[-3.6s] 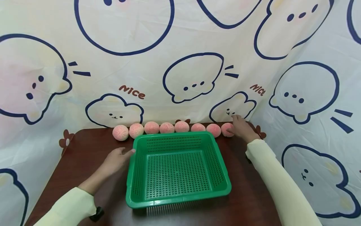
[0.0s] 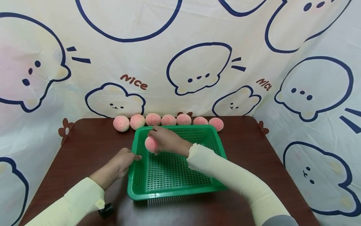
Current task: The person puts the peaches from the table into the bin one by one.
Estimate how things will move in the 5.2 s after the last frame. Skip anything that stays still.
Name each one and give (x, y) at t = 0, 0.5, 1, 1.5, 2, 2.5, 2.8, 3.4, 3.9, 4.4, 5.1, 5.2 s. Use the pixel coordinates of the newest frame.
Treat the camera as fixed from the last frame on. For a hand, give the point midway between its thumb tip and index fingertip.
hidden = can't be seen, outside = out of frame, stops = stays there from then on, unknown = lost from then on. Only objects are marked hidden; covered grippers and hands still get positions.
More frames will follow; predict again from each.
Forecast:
pink peach: (216, 124) (216, 124) (216, 124) (216, 124) (216, 124) (216, 124) (216, 124) (215, 124) (215, 123) (216, 119) (219, 114) (219, 113)
right hand: (147, 144) (146, 147) (146, 149) (146, 149) (147, 146) (184, 106) (206, 109) unknown

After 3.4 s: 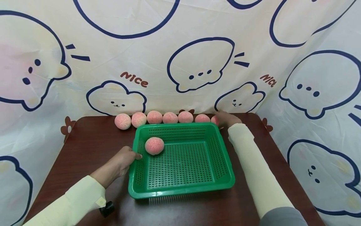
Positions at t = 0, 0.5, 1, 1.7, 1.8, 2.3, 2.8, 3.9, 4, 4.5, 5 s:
pink peach: (217, 122) (217, 121) (219, 117) (221, 112) (221, 110) (220, 108) (221, 105) (218, 105) (218, 105) (216, 106) (212, 107)

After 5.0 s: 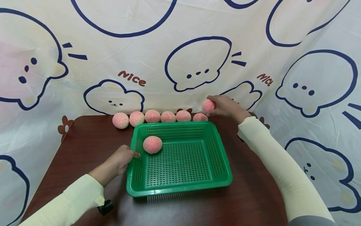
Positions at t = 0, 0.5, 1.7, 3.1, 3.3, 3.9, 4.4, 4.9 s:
pink peach: (209, 106) (207, 106) (199, 109) (186, 118) (183, 120) (179, 125) (174, 130) (171, 135)
right hand: (202, 110) (201, 107) (193, 111) (179, 120) (177, 122) (172, 127) (167, 132) (164, 138)

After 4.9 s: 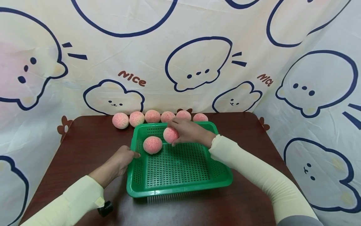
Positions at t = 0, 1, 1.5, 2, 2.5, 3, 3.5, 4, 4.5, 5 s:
pink peach: (171, 135) (170, 142) stops
right hand: (165, 138) (165, 145) (164, 146) (164, 147) (164, 140) (182, 111) (192, 109) (195, 114) (193, 117) (191, 120)

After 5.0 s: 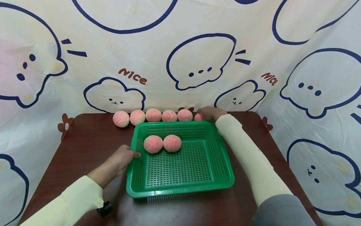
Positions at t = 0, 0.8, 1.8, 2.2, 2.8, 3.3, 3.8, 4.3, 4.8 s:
pink peach: (201, 117) (200, 116) (199, 109) (200, 106) (201, 106) (201, 108) (200, 110) (198, 113) (193, 119)
right hand: (193, 119) (193, 120) (194, 109) (195, 107) (195, 107) (194, 109) (194, 109) (191, 112) (187, 119)

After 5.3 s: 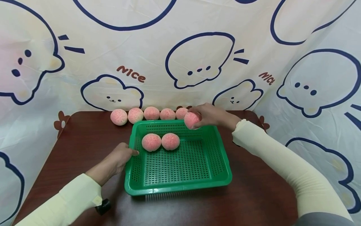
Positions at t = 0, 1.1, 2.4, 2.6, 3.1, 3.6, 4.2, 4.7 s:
pink peach: (192, 121) (189, 132) (187, 139) stops
right hand: (185, 120) (183, 134) (182, 140) (182, 141) (181, 141) (182, 142) (180, 127) (179, 109)

